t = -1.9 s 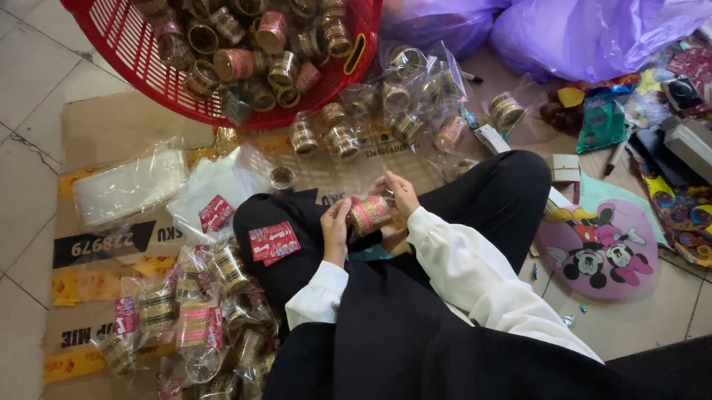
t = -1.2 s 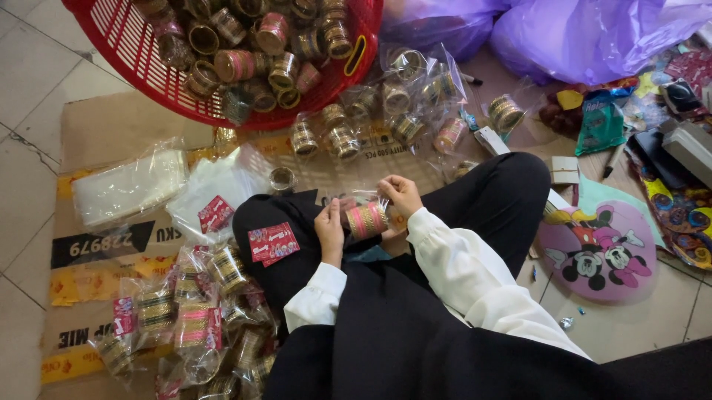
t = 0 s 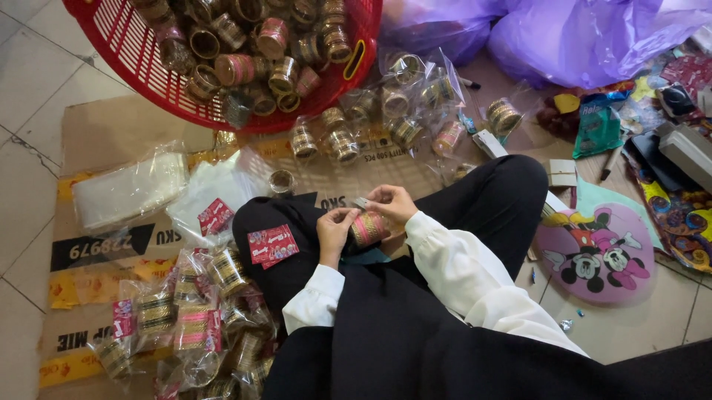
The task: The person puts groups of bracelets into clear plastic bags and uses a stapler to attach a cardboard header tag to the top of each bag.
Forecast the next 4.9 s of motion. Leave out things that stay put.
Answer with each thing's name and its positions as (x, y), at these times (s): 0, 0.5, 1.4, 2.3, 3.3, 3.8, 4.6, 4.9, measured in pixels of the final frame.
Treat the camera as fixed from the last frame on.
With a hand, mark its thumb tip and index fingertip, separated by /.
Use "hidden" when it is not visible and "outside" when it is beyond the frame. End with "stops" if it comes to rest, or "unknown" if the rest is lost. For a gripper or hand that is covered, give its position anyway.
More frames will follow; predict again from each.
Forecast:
clear bag of pink and gold bracelets: (368, 227) (368, 225) (366, 228) (369, 230) (368, 226) (372, 224) (373, 212) (381, 229)
left hand: (358, 208)/(357, 209) (346, 204)/(352, 203) (341, 203)/(348, 198) (334, 209)/(343, 205) (341, 207)/(346, 204) (347, 207)/(347, 197) (341, 193)/(344, 188) (340, 212)/(352, 210)
right hand: (364, 207)/(367, 197) (377, 185)/(375, 184) (379, 193)/(371, 185) (389, 197)/(377, 193) (383, 201)/(374, 195) (386, 196)/(375, 187) (392, 182)/(382, 182) (404, 198)/(395, 205)

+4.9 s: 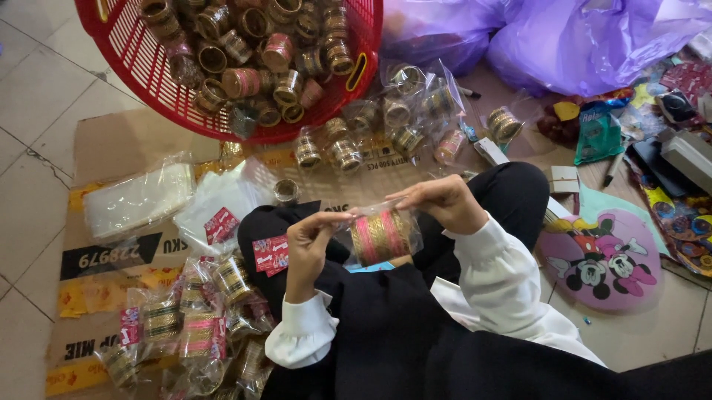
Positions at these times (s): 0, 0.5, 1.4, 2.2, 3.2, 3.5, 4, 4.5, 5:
clear bag of pink and gold bracelets: (383, 236) (385, 251) (387, 259) (387, 261) (395, 271) (395, 270) (395, 265) (393, 265) (401, 273)
left hand: (343, 219)/(354, 217) (353, 229)/(357, 221) (336, 245)/(358, 252) (361, 242)/(333, 258) (344, 246)/(360, 251) (343, 250)/(361, 254) (364, 253)/(351, 258) (365, 251)/(340, 266) (371, 254)/(373, 255)
right hand: (405, 205)/(396, 211) (406, 230)/(392, 205) (426, 233)/(409, 239) (416, 239)/(408, 244) (431, 239)/(417, 243) (435, 242)/(420, 243) (422, 255)/(414, 239) (422, 243)/(415, 241) (431, 240)/(420, 245)

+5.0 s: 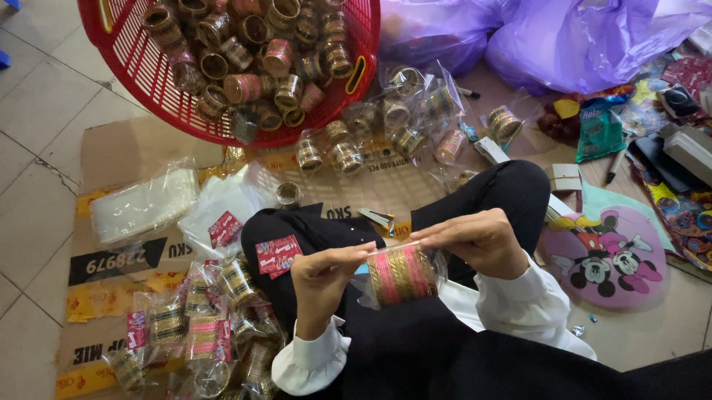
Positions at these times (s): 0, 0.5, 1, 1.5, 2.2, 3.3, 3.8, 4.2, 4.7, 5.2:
clear bag of pink and gold bracelets: (402, 274) (401, 265) (391, 262) (389, 255) (387, 245) (384, 218) (390, 219) (391, 220) (390, 219) (386, 235)
red cardboard header tag: (277, 252) (277, 252) (277, 252) (277, 252) (277, 252) (277, 252) (261, 262) (262, 257) (247, 253) (422, 190)
left hand: (372, 256)/(374, 257) (350, 252)/(366, 256) (369, 246)/(344, 265) (379, 238)/(354, 259) (386, 235)/(379, 229) (373, 210)/(370, 210) (380, 208)/(378, 206) (381, 209)/(378, 207) (380, 211)/(377, 209) (377, 226)/(375, 223)
right hand: (431, 241)/(421, 246) (444, 236)/(428, 251) (424, 238)/(408, 245) (391, 237)/(391, 232) (386, 227)/(389, 226) (272, 288)/(254, 270) (277, 275)/(264, 247) (281, 268)/(270, 250) (285, 243)/(278, 241) (436, 193)/(443, 198)

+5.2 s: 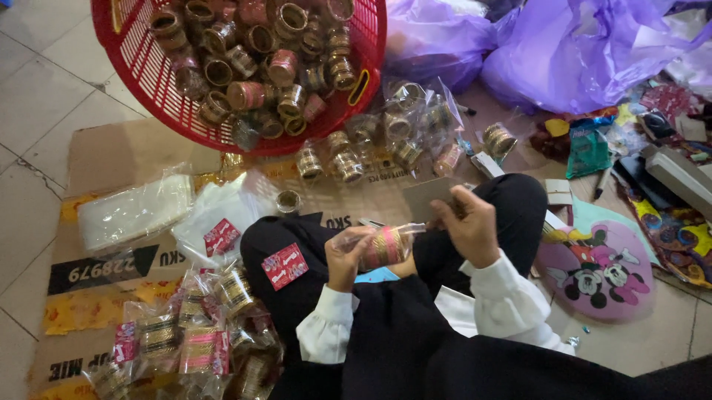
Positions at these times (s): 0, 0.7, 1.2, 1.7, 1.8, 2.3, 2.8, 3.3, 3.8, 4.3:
clear bag of pink and gold bracelets: (385, 246) (414, 284) (413, 288) (414, 295) stops
red cardboard header tag: (428, 200) (426, 253) (433, 256) (434, 257) (434, 258) (434, 260) (426, 262) (427, 264) stops
left hand: (376, 237)/(373, 234) (405, 275)/(405, 272) (410, 275)/(410, 266) (416, 284)/(413, 277) (413, 284)/(412, 277) (414, 287)/(411, 280) (415, 286)/(414, 278) (411, 286)/(412, 275) (418, 289)/(415, 282) (417, 290)/(416, 282)
right hand: (434, 205)/(441, 209) (425, 251)/(419, 243) (411, 269)/(414, 256) (417, 271)/(411, 260) (413, 273)/(411, 262) (415, 273)/(408, 265) (412, 271)/(408, 264) (416, 275)/(419, 270) (415, 276)/(406, 269) (410, 275)/(405, 272)

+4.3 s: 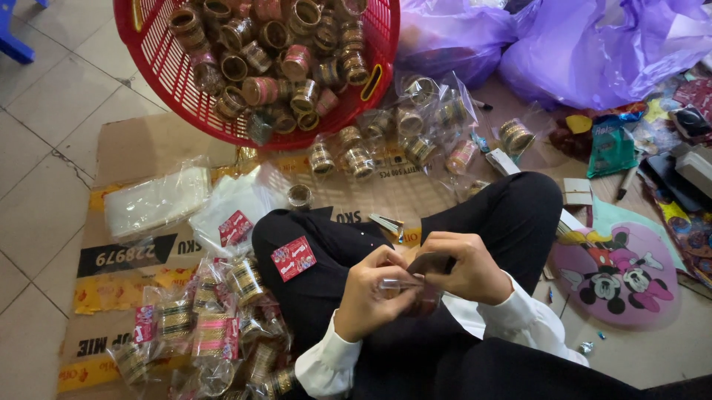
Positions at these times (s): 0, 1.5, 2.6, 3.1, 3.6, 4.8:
clear bag of pink and gold bracelets: (418, 298) (409, 284) (402, 288) (400, 285) (396, 283) (363, 271)
red cardboard header tag: (431, 264) (439, 217) (396, 264) (395, 258) (385, 256) (360, 245)
small metal and yellow stapler: (388, 226) (388, 226) (388, 226) (388, 226) (388, 226) (404, 193)
left hand: (423, 289)/(422, 281) (405, 272)/(400, 266) (395, 270)/(389, 263) (374, 254)/(378, 255) (391, 260)/(387, 251) (356, 247)/(349, 246)
right hand: (416, 273)/(411, 270) (444, 222)/(443, 191) (405, 267)/(401, 251) (404, 260)/(399, 247) (396, 258)/(389, 247) (404, 198)/(405, 188)

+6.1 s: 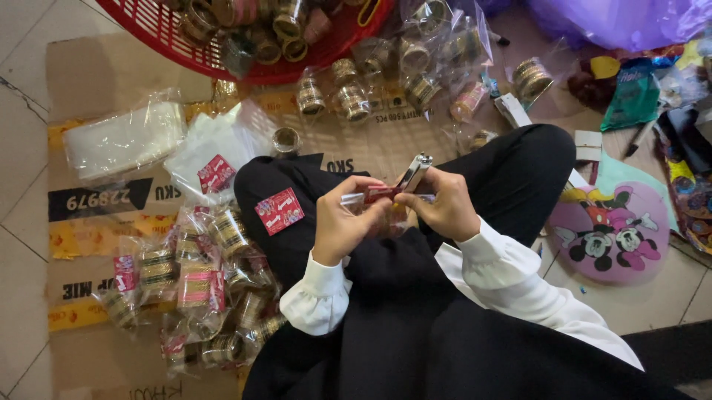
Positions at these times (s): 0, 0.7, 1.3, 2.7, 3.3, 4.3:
clear bag of pink and gold bracelets: (387, 217) (396, 221) (407, 222) (325, 217) (153, 293) (158, 305)
red cardboard header tag: (379, 194) (393, 195) (394, 197) (311, 188) (119, 283) (121, 273)
small metal and yellow stapler: (413, 176) (423, 176) (423, 177) (414, 130) (386, 164) (382, 173)
left hand: (395, 202)/(387, 185) (389, 197)/(389, 190) (399, 199)/(403, 184) (299, 205)/(302, 187) (110, 326)/(76, 329) (124, 290)/(123, 292)
right hand: (390, 198)/(404, 191) (402, 197)/(412, 189) (397, 201)/(409, 185) (402, 143)/(403, 128) (387, 173)/(393, 164) (362, 129)/(364, 107)

